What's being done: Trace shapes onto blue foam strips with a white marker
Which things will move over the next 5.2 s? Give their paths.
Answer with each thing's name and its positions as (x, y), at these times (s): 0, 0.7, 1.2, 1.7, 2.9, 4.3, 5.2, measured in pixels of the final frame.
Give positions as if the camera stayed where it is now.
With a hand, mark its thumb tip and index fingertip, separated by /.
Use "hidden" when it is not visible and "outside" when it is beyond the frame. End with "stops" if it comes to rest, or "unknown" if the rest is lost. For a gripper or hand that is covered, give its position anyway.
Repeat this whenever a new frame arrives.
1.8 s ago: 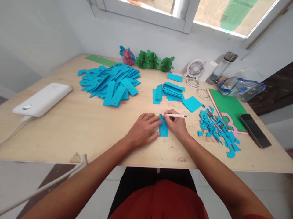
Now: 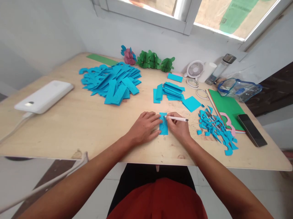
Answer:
white marker pen: (177, 119) (177, 120) (178, 121) (179, 124) (181, 124) stops
right hand: (167, 118)/(166, 119) (168, 119)/(166, 119) (169, 120)/(167, 120) (170, 122)/(168, 122) (169, 124)/(168, 125) stops

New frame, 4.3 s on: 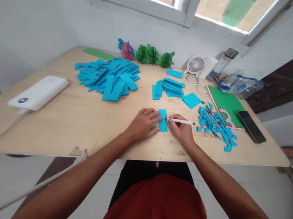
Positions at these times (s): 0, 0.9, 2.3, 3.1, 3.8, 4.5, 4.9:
white marker pen: (181, 121) (181, 121) (180, 123) (181, 125) (181, 127) stops

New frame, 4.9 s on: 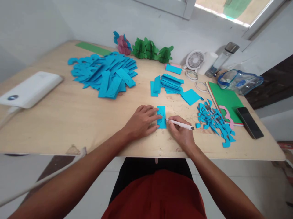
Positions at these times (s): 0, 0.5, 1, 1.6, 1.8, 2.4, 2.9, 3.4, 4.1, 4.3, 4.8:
white marker pen: (180, 124) (180, 125) (180, 125) (180, 127) (180, 128) (180, 130) (180, 132) (179, 134) (184, 131) (178, 134) (175, 137)
right hand: (169, 122)/(167, 122) (169, 122)/(167, 123) (170, 122)/(168, 123) (170, 124)/(168, 124) (170, 124)/(168, 125) (170, 126)/(167, 126) (171, 127)/(168, 128) (170, 128)/(167, 128) (172, 126)/(169, 122) (169, 128)/(164, 122) (167, 129)/(162, 123)

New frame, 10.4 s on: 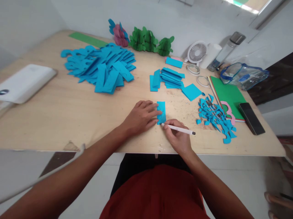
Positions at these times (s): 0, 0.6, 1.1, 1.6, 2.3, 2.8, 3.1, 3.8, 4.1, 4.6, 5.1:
right hand: (166, 125)/(164, 127) (168, 125)/(167, 126) (169, 124)/(167, 125) (170, 123)/(169, 124) (170, 122)/(169, 122) (166, 125)/(165, 126) (164, 126)/(162, 127) stops

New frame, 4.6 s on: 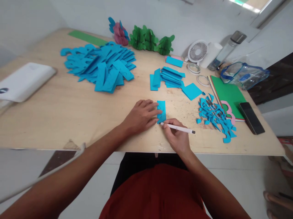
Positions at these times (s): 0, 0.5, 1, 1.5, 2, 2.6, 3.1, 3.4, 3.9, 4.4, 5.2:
right hand: (165, 125)/(162, 126) (164, 125)/(162, 126) (165, 124)/(163, 127) (165, 124)/(163, 127) (164, 125)/(161, 127) (166, 124)/(163, 127) (168, 123)/(166, 124) (169, 123)/(167, 124) (170, 122)/(169, 122) (171, 121)/(169, 122) (167, 119)/(163, 116)

